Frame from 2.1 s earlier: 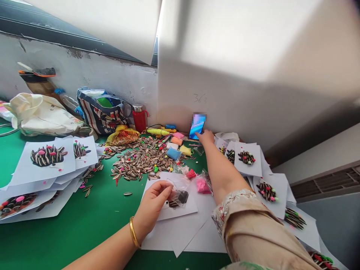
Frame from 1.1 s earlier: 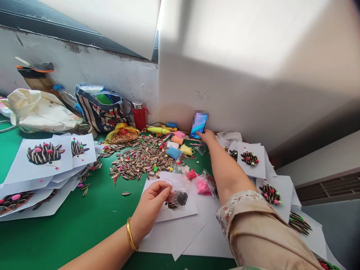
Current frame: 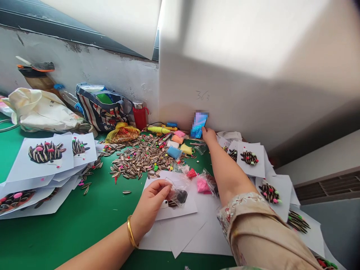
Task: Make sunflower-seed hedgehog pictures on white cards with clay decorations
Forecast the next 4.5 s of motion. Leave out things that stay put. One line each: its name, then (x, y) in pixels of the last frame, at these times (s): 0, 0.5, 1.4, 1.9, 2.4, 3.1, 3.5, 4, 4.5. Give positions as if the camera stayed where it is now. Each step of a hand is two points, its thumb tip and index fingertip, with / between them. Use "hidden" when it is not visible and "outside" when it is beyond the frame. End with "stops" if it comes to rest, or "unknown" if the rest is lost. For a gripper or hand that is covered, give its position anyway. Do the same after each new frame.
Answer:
clear bag of black clay: (178, 196) (179, 197) (184, 193) (184, 195) (183, 194) (184, 192) (184, 193) (182, 203) (183, 204)
left hand: (170, 186)/(171, 187) (172, 190)/(169, 193) (174, 191)/(174, 192) (175, 192)/(171, 194) (173, 191)/(171, 195) (175, 192)/(174, 188) (178, 197)/(175, 194) (177, 205)/(179, 201) (178, 208)/(179, 210)
right hand: (203, 127)/(202, 131) (202, 137)/(200, 134) (184, 199)/(184, 181) (190, 201)/(184, 192) (189, 201)/(189, 193) (188, 200)/(193, 180) (188, 200)/(187, 190) (185, 207)/(177, 201) (184, 209)/(179, 211)

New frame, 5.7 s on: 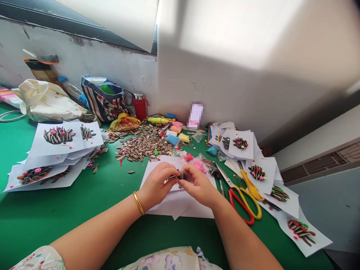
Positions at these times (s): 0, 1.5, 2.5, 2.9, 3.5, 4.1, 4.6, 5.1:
clear bag of black clay: (183, 176) (181, 178) (182, 179) (200, 171) (210, 166) stops
small black clay piece: hidden hidden (171, 174) (173, 165) (175, 170) (176, 170) (178, 175) (179, 175)
left hand: (177, 179)/(180, 178) (175, 176)/(178, 177) (177, 176)/(179, 173) (175, 169)/(174, 163) (176, 169)/(174, 174) (176, 169)/(179, 166) (178, 172)/(175, 174) (179, 174)/(181, 172)
right hand: (180, 182)/(180, 177) (180, 179)/(179, 177) (180, 176)/(179, 178) (201, 171)/(201, 168) (187, 175)/(180, 168) (185, 177)/(179, 160) (180, 180)/(174, 168) (181, 180)/(176, 167)

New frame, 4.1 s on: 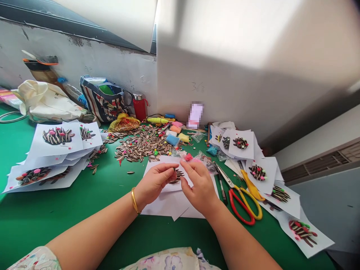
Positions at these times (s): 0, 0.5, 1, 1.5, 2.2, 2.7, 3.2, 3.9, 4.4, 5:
small black clay piece: (175, 170) (178, 176) (178, 176) (176, 171) (177, 173) (177, 173) (177, 173) (187, 166) (190, 178) (187, 183)
left hand: (176, 170)/(178, 166) (177, 172)/(175, 175) (178, 174)/(180, 172) (179, 175)/(178, 180) (178, 172)/(181, 179) (179, 174)/(179, 179) (179, 174)/(179, 178) (158, 149)/(159, 154) (160, 181)/(165, 161) (152, 188)/(156, 174)
right hand: (184, 177)/(179, 161) (180, 180)/(173, 168) (180, 180)/(175, 167) (178, 181)/(174, 173) (182, 177)/(176, 174) (181, 177)/(177, 173) (180, 177)/(176, 174) (190, 167)/(187, 165) (194, 179)/(191, 180) (191, 184)/(187, 183)

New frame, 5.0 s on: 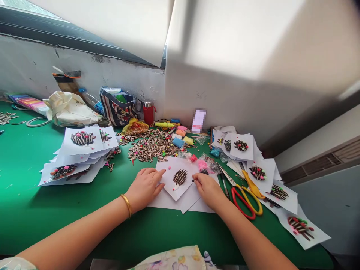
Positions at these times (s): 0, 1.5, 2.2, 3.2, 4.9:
small black clay piece: (193, 181) (199, 172) (195, 163) stops
left hand: (163, 184)/(166, 172) (183, 171)/(180, 177) (178, 169)/(177, 169) (194, 177)/(193, 177) unknown
right hand: (197, 181)/(193, 180) (199, 177)/(196, 174) (205, 168)/(196, 160) (220, 178)/(218, 177) (205, 173)/(204, 174)

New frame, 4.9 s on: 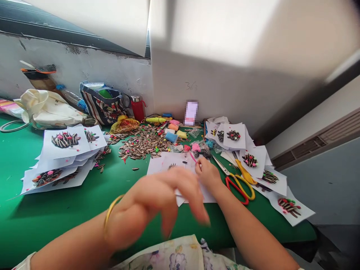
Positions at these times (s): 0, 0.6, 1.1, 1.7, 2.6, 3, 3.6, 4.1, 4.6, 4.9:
white card with seed hedgehog: (172, 164) (172, 164) (172, 164) (172, 164) (172, 164) (172, 164) (173, 174) stops
pink clay cutting tool: (193, 157) (191, 166) (188, 167) (191, 171) (186, 164) hidden hidden hidden hidden hidden
right hand: (198, 166)/(197, 166) (196, 171)/(190, 164) (192, 172)/(188, 166) (196, 175)/(191, 171) (189, 166)/(185, 163) (190, 166)/(186, 165) (191, 167)/(186, 161) (188, 169)/(185, 166) (188, 168)/(186, 167) (188, 169)/(188, 169)

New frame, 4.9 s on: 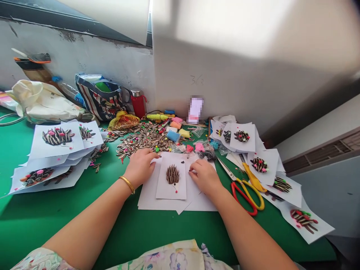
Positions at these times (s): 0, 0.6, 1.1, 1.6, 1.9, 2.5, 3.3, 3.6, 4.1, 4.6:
small black clay piece: (190, 171) (184, 172) (184, 173) (187, 173) (186, 172) (183, 172) stops
left hand: (157, 162)/(160, 158) (162, 166)/(164, 164) (153, 162)/(158, 158) (189, 215)/(192, 205) (191, 223)/(194, 202) (191, 224)/(191, 204) (191, 222)/(191, 204) stops
right hand: (191, 172)/(191, 172) (188, 175)/(184, 174) (190, 174)/(187, 172) (188, 174)/(187, 173) (187, 172)/(186, 172) (188, 176)/(184, 173) (182, 172)/(182, 172) stops

